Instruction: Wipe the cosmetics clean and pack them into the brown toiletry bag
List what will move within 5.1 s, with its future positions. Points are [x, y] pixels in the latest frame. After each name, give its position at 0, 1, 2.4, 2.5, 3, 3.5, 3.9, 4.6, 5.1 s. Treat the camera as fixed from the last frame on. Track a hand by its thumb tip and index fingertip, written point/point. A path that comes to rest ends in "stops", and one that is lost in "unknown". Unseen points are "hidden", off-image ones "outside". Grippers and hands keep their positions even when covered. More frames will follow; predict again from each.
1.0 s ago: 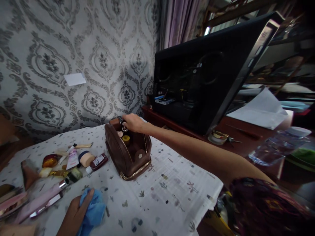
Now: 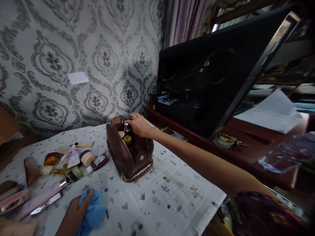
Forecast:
blue cleaning cloth: [92, 210] [82, 220] [85, 219] [87, 218] [87, 214] [70, 175] [68, 159] [66, 152] [73, 212]
slim white tube with dark cap: [65, 156] [65, 156] [65, 156] [65, 156] [65, 156] hidden hidden hidden [87, 175]
left hand: [94, 190]/[87, 205] [89, 190]/[82, 206] [87, 198]/[92, 196] [87, 198]/[93, 194] [87, 195]/[92, 184] [70, 162]/[73, 156] [79, 144]/[75, 140] [70, 140]/[69, 142] [75, 176]/[75, 173]
right hand: [131, 125]/[125, 123] [85, 197]/[89, 203] [91, 188]/[96, 195] [91, 188]/[96, 196] [93, 186]/[95, 193] [94, 185]/[95, 193] [94, 185]/[97, 194] [96, 185]/[97, 193] [98, 180]/[99, 176]

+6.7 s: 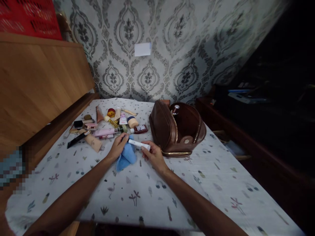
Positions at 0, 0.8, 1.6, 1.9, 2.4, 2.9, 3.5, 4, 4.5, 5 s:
blue cleaning cloth: [127, 155] [125, 157] [125, 156] [124, 157] [127, 158] [132, 165] [128, 168] [124, 169] [122, 156] [132, 161]
slim white tube with dark cap: [139, 144] [140, 145] [136, 145] [136, 145] [138, 143] [137, 144] [140, 156] [144, 149] [138, 140] [135, 138]
left hand: [130, 136]/[130, 139] [129, 136]/[129, 140] [128, 136]/[130, 138] [128, 136]/[129, 138] [132, 138]/[132, 140] [140, 144]/[137, 147] [143, 154]/[140, 161] [139, 158]/[135, 165] [129, 135]/[127, 143] [139, 145]/[137, 150]
right hand: [141, 147]/[141, 145] [141, 149]/[143, 149] [139, 149]/[142, 150] [140, 149]/[142, 149] [141, 148]/[142, 152] [140, 151]/[141, 151] [146, 145]/[146, 151] [153, 141]/[152, 140] [147, 144]/[145, 142] [140, 150]/[141, 154]

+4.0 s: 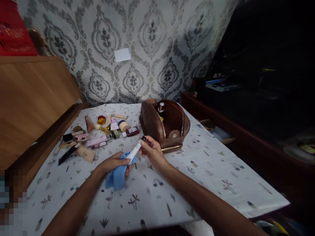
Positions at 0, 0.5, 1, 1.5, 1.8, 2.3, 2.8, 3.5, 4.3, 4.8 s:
blue cleaning cloth: [118, 175] [115, 162] [126, 165] [124, 167] [120, 164] [125, 166] [124, 167] [128, 169] [124, 168] [125, 169]
slim white tube with dark cap: [135, 151] [129, 143] [126, 142] [122, 145] [122, 149] [122, 145] [123, 147] [133, 152] [124, 144] [130, 147]
left hand: [131, 161]/[129, 169] [119, 139]/[119, 148] [130, 147]/[129, 153] [127, 145]/[128, 150] [119, 140]/[122, 145] [133, 149]/[131, 152] [130, 148]/[128, 155] [138, 157]/[134, 162] [131, 150]/[130, 151] [134, 154]/[133, 155]
right hand: [141, 141]/[142, 140] [137, 145]/[136, 143] [131, 152]/[133, 156] [129, 159]/[133, 161] [128, 160]/[132, 164] [131, 156]/[132, 159] [131, 156]/[131, 153] [135, 152]/[133, 149] [131, 156]/[129, 148] [134, 151]/[132, 146]

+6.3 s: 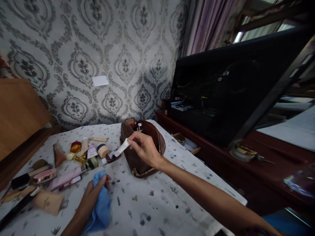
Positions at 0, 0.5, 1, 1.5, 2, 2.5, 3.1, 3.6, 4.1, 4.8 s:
blue cleaning cloth: [101, 206] [102, 203] [103, 199] [104, 198] [103, 200] [103, 199] [102, 203] [100, 203] [99, 202] [86, 197]
slim white tube with dark cap: [123, 147] [135, 117] [137, 122] [136, 122] hidden hidden hidden hidden hidden hidden
beige concealer tube with metallic cap: [100, 139] [100, 139] [100, 139] [100, 139] [100, 139] [100, 139] [100, 139] [100, 139] [96, 139] [92, 156]
left hand: [106, 174]/[109, 180] [108, 175]/[110, 182] [110, 175]/[111, 184] [110, 175]/[110, 185] [109, 175]/[111, 184] [110, 175]/[111, 184] [108, 174]/[111, 182] [105, 174]/[111, 181] [106, 173]/[111, 182] [77, 166]/[90, 168]
right hand: [130, 140]/[130, 144] [142, 111]/[142, 114] [139, 115]/[137, 116] [138, 118]/[138, 119] [133, 125]/[131, 124] [133, 123]/[133, 124] [121, 120]/[123, 122] [100, 145]/[98, 142] [97, 142]/[99, 138] [93, 166]/[93, 166]

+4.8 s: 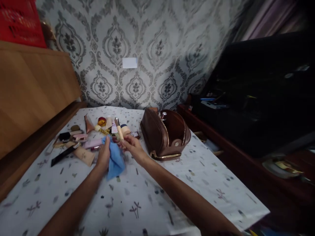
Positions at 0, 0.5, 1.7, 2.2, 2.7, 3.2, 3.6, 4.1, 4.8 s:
blue cleaning cloth: [115, 161] [112, 162] [115, 158] [117, 160] [122, 165] [119, 161] [115, 161] [117, 162] [120, 159]
beige concealer tube with metallic cap: [120, 131] [123, 158] [126, 156] [122, 153] [134, 155] [131, 154] [124, 150] [126, 151] [130, 150]
left hand: [110, 135]/[117, 140] [120, 142]/[118, 147] [117, 139]/[118, 139] [128, 147]/[127, 155] [136, 163]/[132, 162] [130, 150]/[121, 158] [121, 140]/[116, 147] [123, 142]/[119, 150] [126, 143]/[122, 150]
right hand: [121, 139]/[120, 139] [125, 166]/[126, 160] [130, 154]/[128, 156] [130, 154]/[132, 154] [140, 148]/[137, 148] [141, 144]/[144, 150] [137, 150]/[136, 147] [138, 151]/[138, 149] [147, 144]/[147, 145]

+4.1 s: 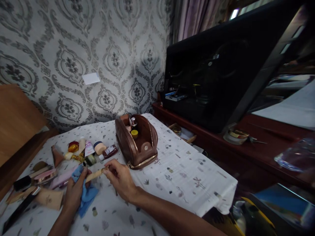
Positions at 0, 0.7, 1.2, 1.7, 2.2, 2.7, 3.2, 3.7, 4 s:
blue cleaning cloth: [86, 192] [88, 188] [90, 189] [95, 189] stops
beige concealer tube with metallic cap: [96, 174] [99, 172] [104, 172] [135, 134] [138, 124] hidden hidden hidden hidden
left hand: [89, 166]/[89, 176] [91, 167]/[92, 175] [91, 169]/[95, 173] [98, 170]/[101, 175] [100, 169]/[103, 176] [101, 170]/[103, 178] [102, 170]/[104, 179] stops
right hand: [103, 172]/[103, 170] [109, 162]/[112, 161] [112, 160]/[118, 160] [145, 123]/[148, 122] [143, 114]/[144, 113] [137, 120]/[137, 118] [139, 125]/[135, 121] unknown

